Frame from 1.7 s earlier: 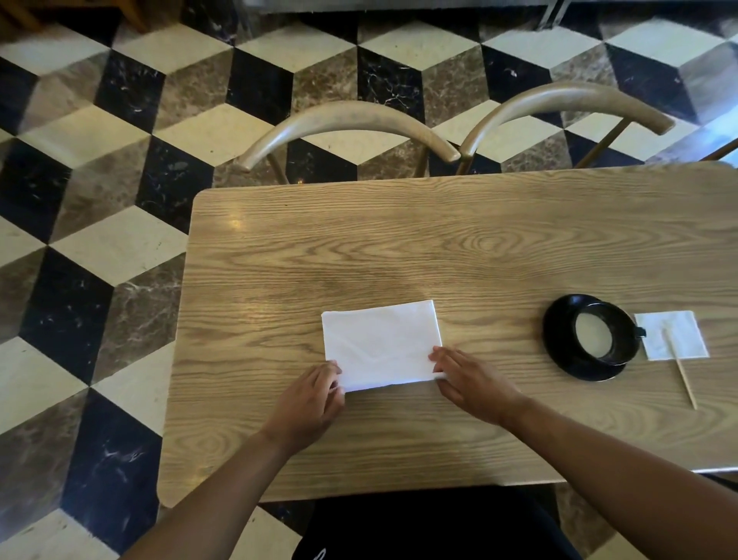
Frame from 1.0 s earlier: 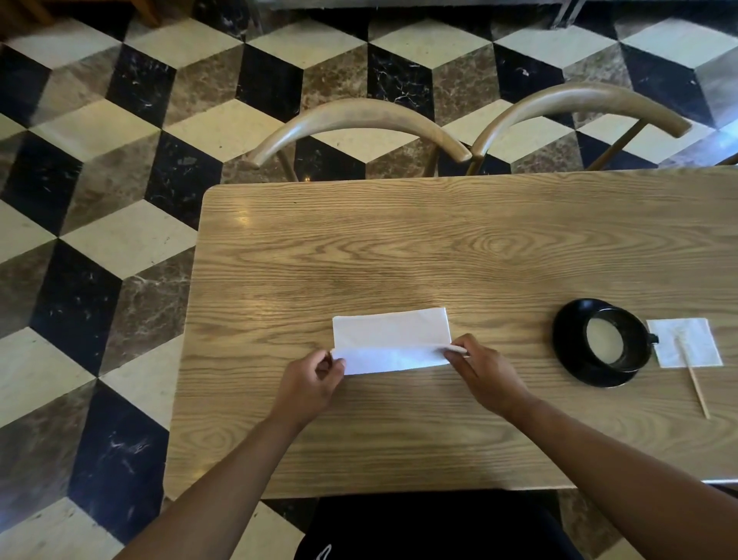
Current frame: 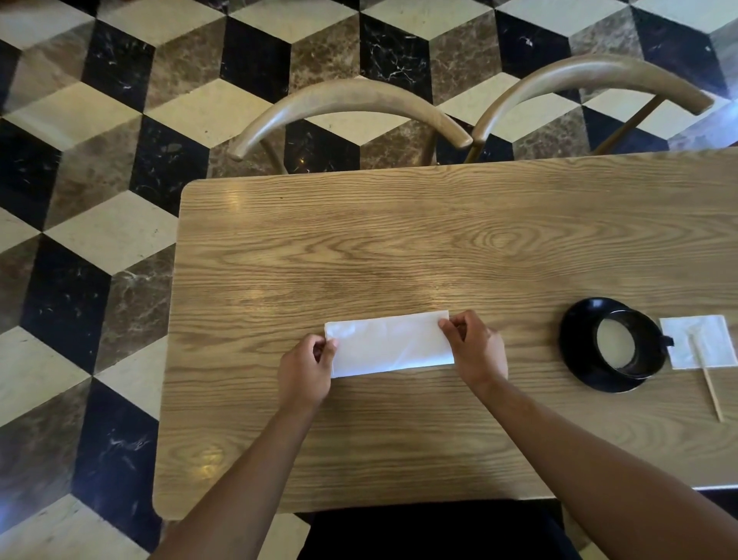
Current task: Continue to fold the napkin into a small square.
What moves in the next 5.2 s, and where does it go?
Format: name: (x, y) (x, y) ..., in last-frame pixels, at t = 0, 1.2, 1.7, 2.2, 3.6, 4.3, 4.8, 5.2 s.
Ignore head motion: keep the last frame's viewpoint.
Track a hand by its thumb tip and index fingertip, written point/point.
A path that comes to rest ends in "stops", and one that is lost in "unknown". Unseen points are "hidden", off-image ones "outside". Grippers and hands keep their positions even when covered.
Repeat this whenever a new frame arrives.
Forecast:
white cloth napkin: (389, 344) (393, 344) (388, 345) (388, 344) (387, 347) (395, 370) (425, 399) (437, 401)
left hand: (334, 339)/(327, 350) (365, 351)/(352, 313) (371, 349)/(348, 310) (351, 342)/(336, 311) (335, 388)/(344, 374) (380, 446)/(376, 414) (395, 423)/(404, 407) (406, 428)/(412, 420)
right hand: (444, 318)/(450, 328) (372, 336)/(369, 309) (409, 334)/(426, 293) (355, 332)/(365, 298) (380, 402)/(377, 390) (387, 419)/(386, 417) (436, 442)/(435, 425) (457, 441)/(456, 427)

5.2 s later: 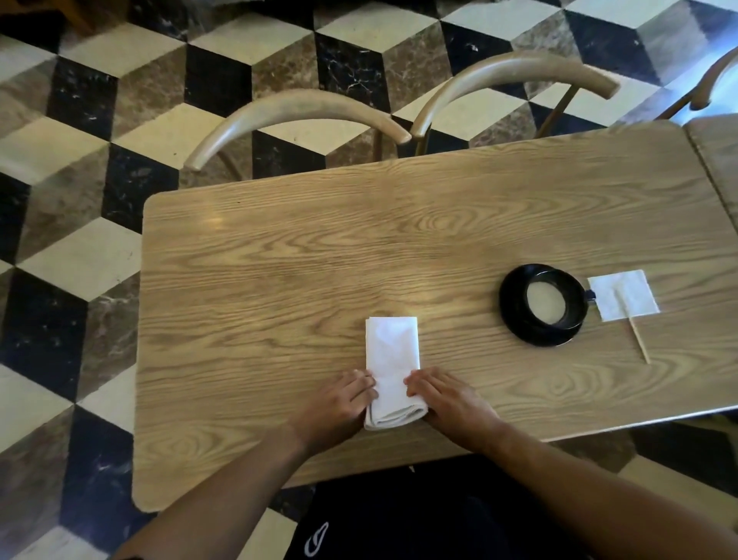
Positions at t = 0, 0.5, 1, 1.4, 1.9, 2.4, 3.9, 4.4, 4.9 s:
white cloth napkin: (393, 372) (395, 370) (396, 374) (399, 356) (398, 353) (397, 353) (394, 355) (391, 360) (386, 369)
left hand: (367, 400)/(372, 392) (376, 393)/(375, 390) (375, 400)/(377, 394) (379, 363)/(372, 373) (374, 334)/(365, 362) (371, 334)/(358, 343) (370, 354)/(347, 332) (371, 347)/(368, 363) (371, 356)/(368, 345)
right hand: (413, 404)/(411, 392) (418, 395)/(413, 386) (424, 398)/(415, 393) (415, 354)/(423, 365) (416, 329)/(422, 355) (417, 330)/(429, 337) (428, 350)/(436, 334) (412, 349)/(409, 360) (404, 356)/(395, 363)

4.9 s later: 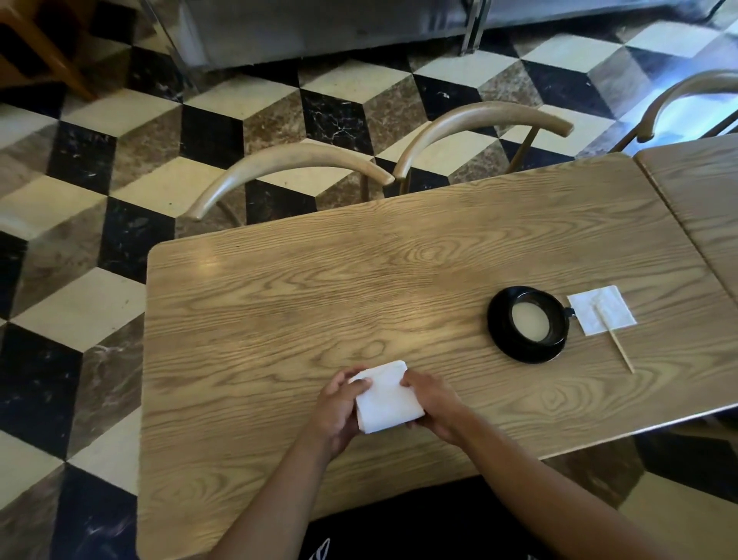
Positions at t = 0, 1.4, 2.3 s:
white cloth napkin: (386, 396) (455, 346) (449, 345)
left hand: (371, 384)/(368, 374) (439, 334)/(428, 333) (452, 365)/(434, 323)
right hand: (402, 382)/(394, 389) (479, 341)/(478, 343) (482, 365)/(469, 318)

